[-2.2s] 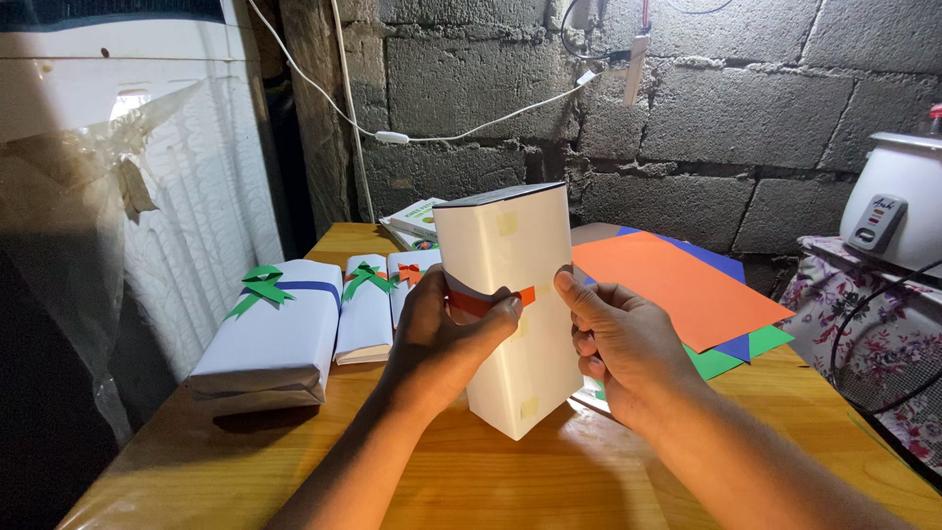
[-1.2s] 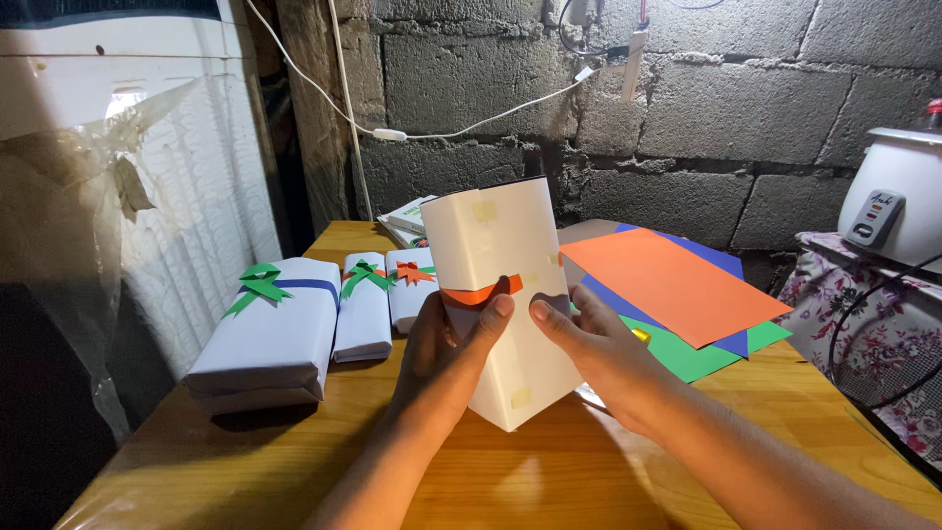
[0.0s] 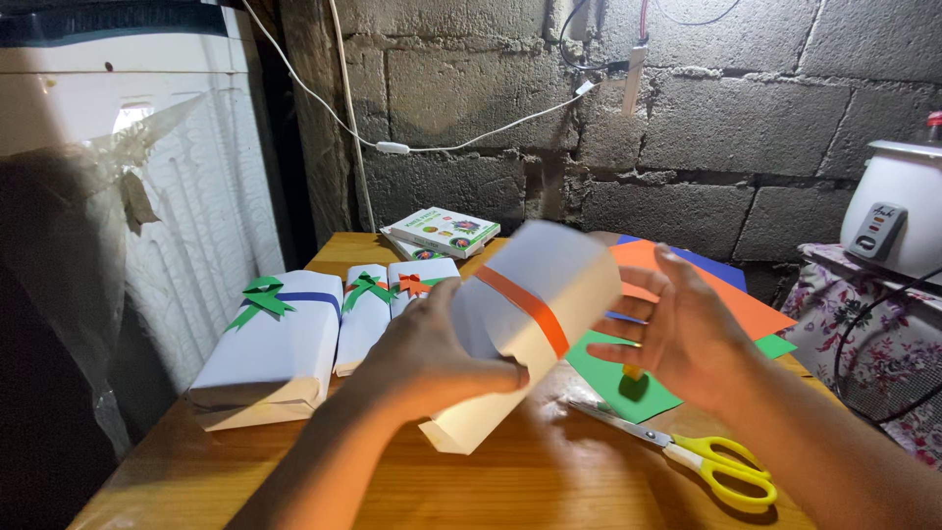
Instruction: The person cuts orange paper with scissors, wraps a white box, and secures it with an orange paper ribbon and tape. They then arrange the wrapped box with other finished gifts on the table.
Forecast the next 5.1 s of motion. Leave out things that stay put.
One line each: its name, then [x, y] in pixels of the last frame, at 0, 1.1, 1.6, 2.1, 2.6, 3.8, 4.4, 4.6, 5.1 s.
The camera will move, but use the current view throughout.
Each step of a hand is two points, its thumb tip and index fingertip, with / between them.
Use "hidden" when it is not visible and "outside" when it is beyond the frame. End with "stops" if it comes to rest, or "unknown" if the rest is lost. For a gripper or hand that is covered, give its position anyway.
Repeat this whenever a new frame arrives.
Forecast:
white wrapped box with orange band: [523, 324] [524, 357] [519, 349] [554, 271] [563, 273] [567, 272] [567, 272] [574, 270] [582, 271]
white gift with green band and orange bow: [421, 286] [421, 286] [421, 286] [421, 286] [421, 286] [445, 299] [471, 318] [474, 319] [481, 279]
left hand: [516, 381]/[459, 288] [469, 325]/[424, 291] [429, 308]/[417, 282] [535, 359]/[484, 306] [522, 336]/[507, 314] [460, 338]/[431, 320] [473, 344]/[429, 321] [463, 333]/[435, 330] [452, 320]/[435, 285]
right hand: [655, 251]/[605, 274] [604, 335]/[609, 357] [612, 314]/[607, 325] [615, 210]/[610, 183] [605, 268]/[590, 235] [564, 342]/[562, 330] [581, 314]/[622, 271] [583, 311]/[596, 266] [595, 302]/[600, 269]

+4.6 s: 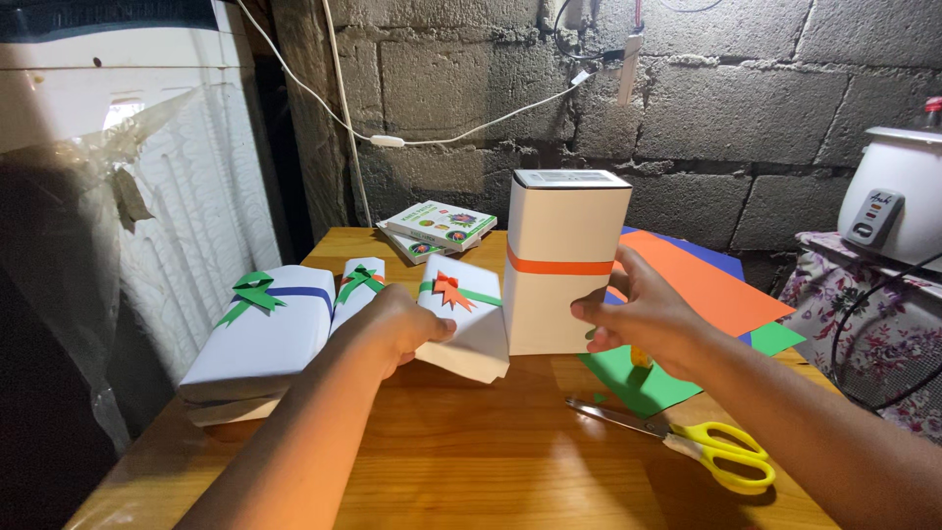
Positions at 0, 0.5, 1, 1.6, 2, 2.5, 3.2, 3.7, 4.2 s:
white gift with green band and orange bow: [462, 315] [469, 275] stops
narrow white gift with orange band and green bow: [358, 291] [358, 291] [358, 291] [358, 291] [358, 291] [375, 308] [396, 307] [381, 248] [391, 253]
left hand: [454, 329]/[426, 327] [442, 317]/[424, 282] [450, 314]/[434, 295] [451, 312]/[440, 302] [400, 307]/[379, 269] [392, 333]/[360, 306] [409, 336]/[401, 336] [376, 308]/[367, 294] [376, 312]/[364, 293]
right hand: [571, 305]/[584, 259] [584, 295]/[588, 263] [583, 295]/[585, 265] [582, 294]/[586, 265] [610, 294]/[645, 262] [566, 383]/[560, 374] stops

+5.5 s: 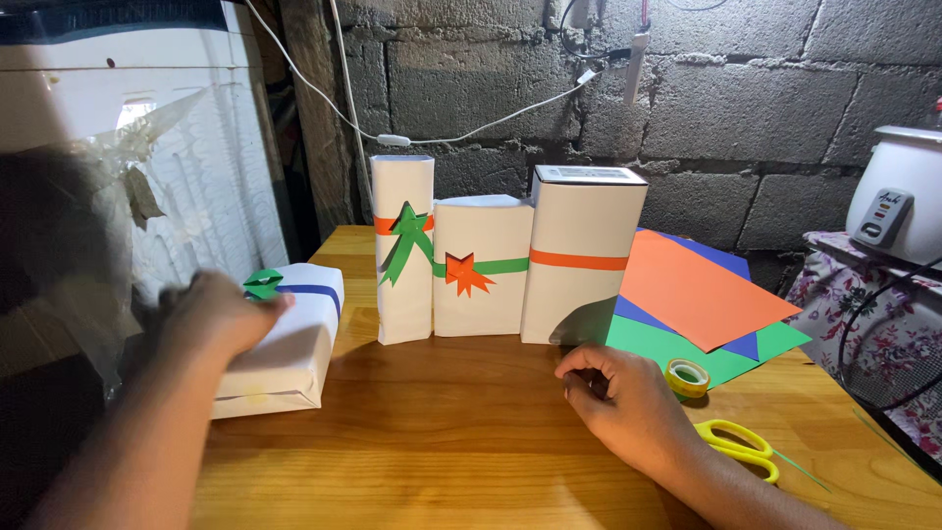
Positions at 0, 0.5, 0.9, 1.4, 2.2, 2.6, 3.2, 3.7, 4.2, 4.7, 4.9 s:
narrow white gift with orange band and green bow: [403, 249] [403, 249] [403, 249] [403, 249] [403, 249] [387, 284] [401, 263] [401, 284] [403, 297] [399, 243] [400, 239]
white gift with blue band and green bow: [280, 340] [293, 338] [308, 294] [307, 270] [315, 265] stops
left hand: [290, 299]/[207, 285] [316, 324]/[271, 343] [297, 298]/[280, 308] [310, 298]/[281, 267] [359, 347]/[330, 375] [415, 333]/[410, 315] [408, 279]/[385, 264] [398, 318]/[424, 326] [404, 316]/[392, 338] [390, 329]/[394, 322] [389, 321]/[395, 315]
right hand: [571, 389]/[565, 372] [572, 386]/[565, 371] [571, 389]/[562, 371] [570, 386]/[565, 376] [572, 386]/[564, 371] [568, 388]/[563, 377] [567, 386]/[565, 374] [570, 384]/[564, 375] [571, 386]/[564, 372] [566, 382]/[560, 368] [552, 318]/[542, 304]

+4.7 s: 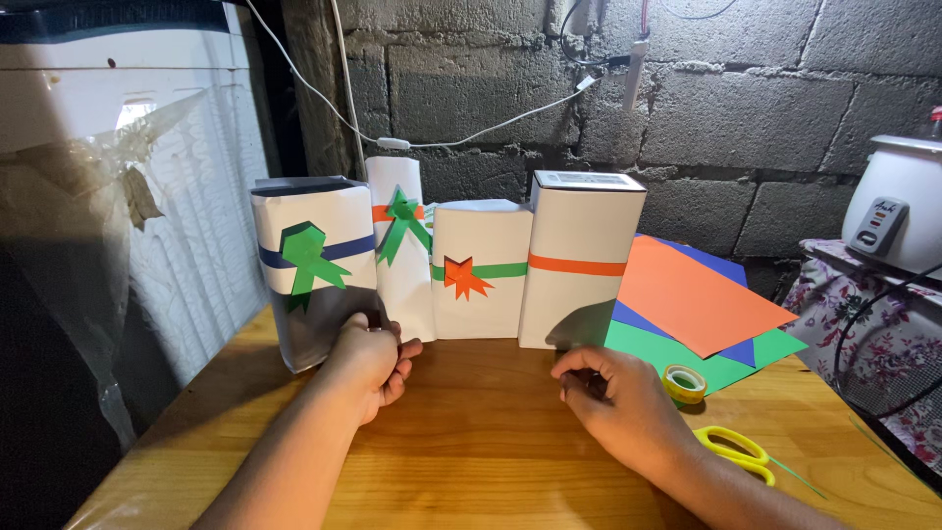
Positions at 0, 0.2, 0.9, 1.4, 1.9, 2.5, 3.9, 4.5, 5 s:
orange paper sheet: [689, 296] [689, 296] [689, 296] [689, 296] [689, 296] [689, 296] [686, 294] [708, 458] [544, 451]
left hand: [392, 334]/[395, 327] [391, 326]/[396, 321] [396, 326]/[396, 319] [404, 330]/[383, 332] [396, 334]/[373, 338] [398, 334]/[378, 339] [466, 359]/[457, 359] [624, 394]/[609, 393] [466, 367]/[449, 340]
right hand: [567, 389]/[561, 375] [553, 325]/[543, 312] [411, 171]/[397, 137] [408, 159]/[397, 131] [411, 179]/[399, 147] [405, 194]/[402, 147] [690, 326]/[699, 326] [580, 339]/[595, 369] [621, 409]/[604, 392]

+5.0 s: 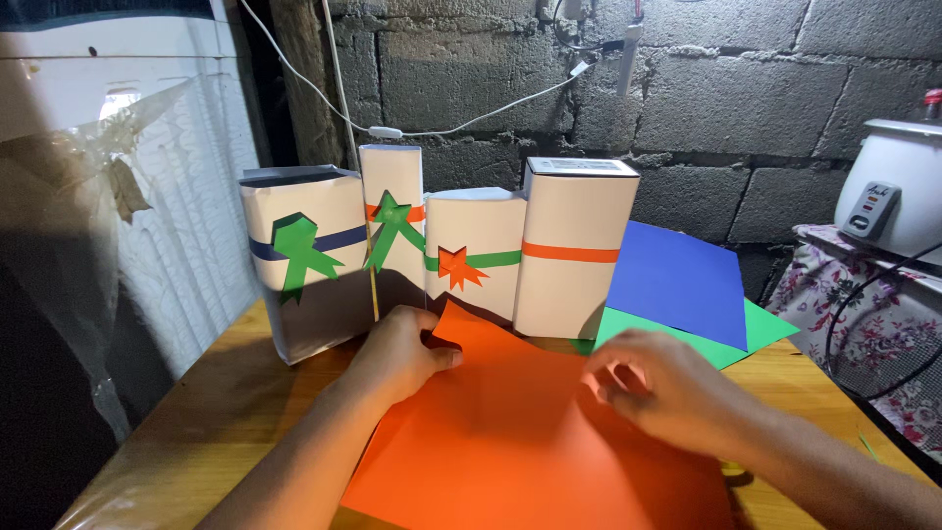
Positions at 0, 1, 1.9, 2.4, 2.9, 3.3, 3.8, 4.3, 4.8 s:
orange paper sheet: [537, 439] [570, 370] [537, 393] [528, 398] [526, 392] [520, 386] [523, 394] [523, 401] [527, 402]
left hand: [459, 357]/[442, 331] [550, 461]/[531, 399] [539, 517]/[517, 504] [497, 479]/[466, 472] [496, 462]/[466, 454] [492, 450]/[464, 441] [499, 459]/[461, 461] [466, 495]/[442, 490] [470, 522]/[446, 499]
right hand: [614, 396]/[596, 379] [678, 370]/[672, 369] [649, 508]/[650, 504] [656, 488]/[663, 478] [646, 475]/[632, 466] [644, 465]/[631, 463] [631, 464]/[615, 463] [650, 475]/[645, 468] [616, 429]/[586, 410]

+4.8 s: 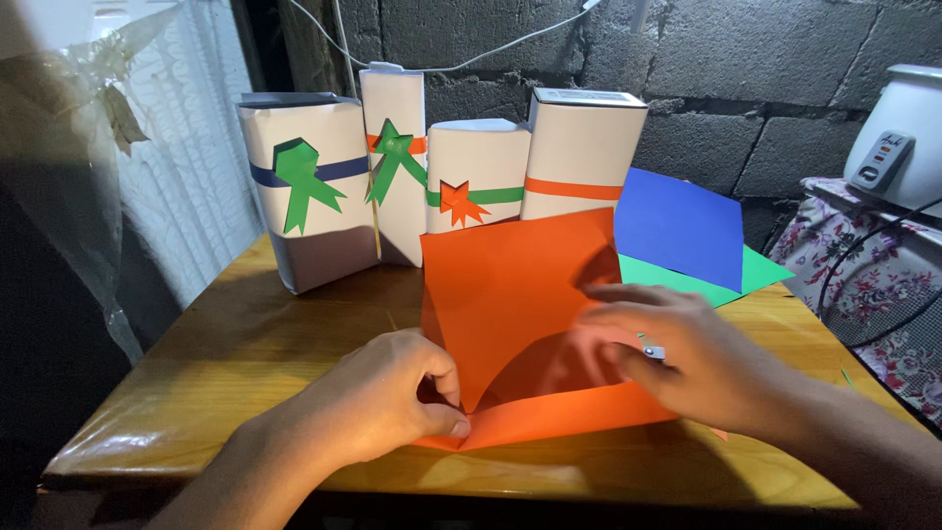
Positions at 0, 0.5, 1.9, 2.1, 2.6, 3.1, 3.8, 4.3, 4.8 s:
orange paper sheet: [527, 327] [522, 328] [518, 313] stops
left hand: [468, 432]/[446, 414] [468, 387]/[438, 381] [440, 407]/[432, 391] [449, 402]/[434, 385] [455, 399]/[432, 387] [452, 410]/[407, 392] [448, 423]/[407, 394] [442, 412]/[447, 406] [487, 465]/[506, 407]
right hand: [612, 356]/[584, 338] [600, 388]/[593, 379] [614, 401]/[623, 392] [610, 403]/[626, 392] [631, 394]/[630, 388] [621, 400]/[639, 394] [625, 404]/[644, 397] [627, 403]/[642, 380] [636, 404]/[633, 390]

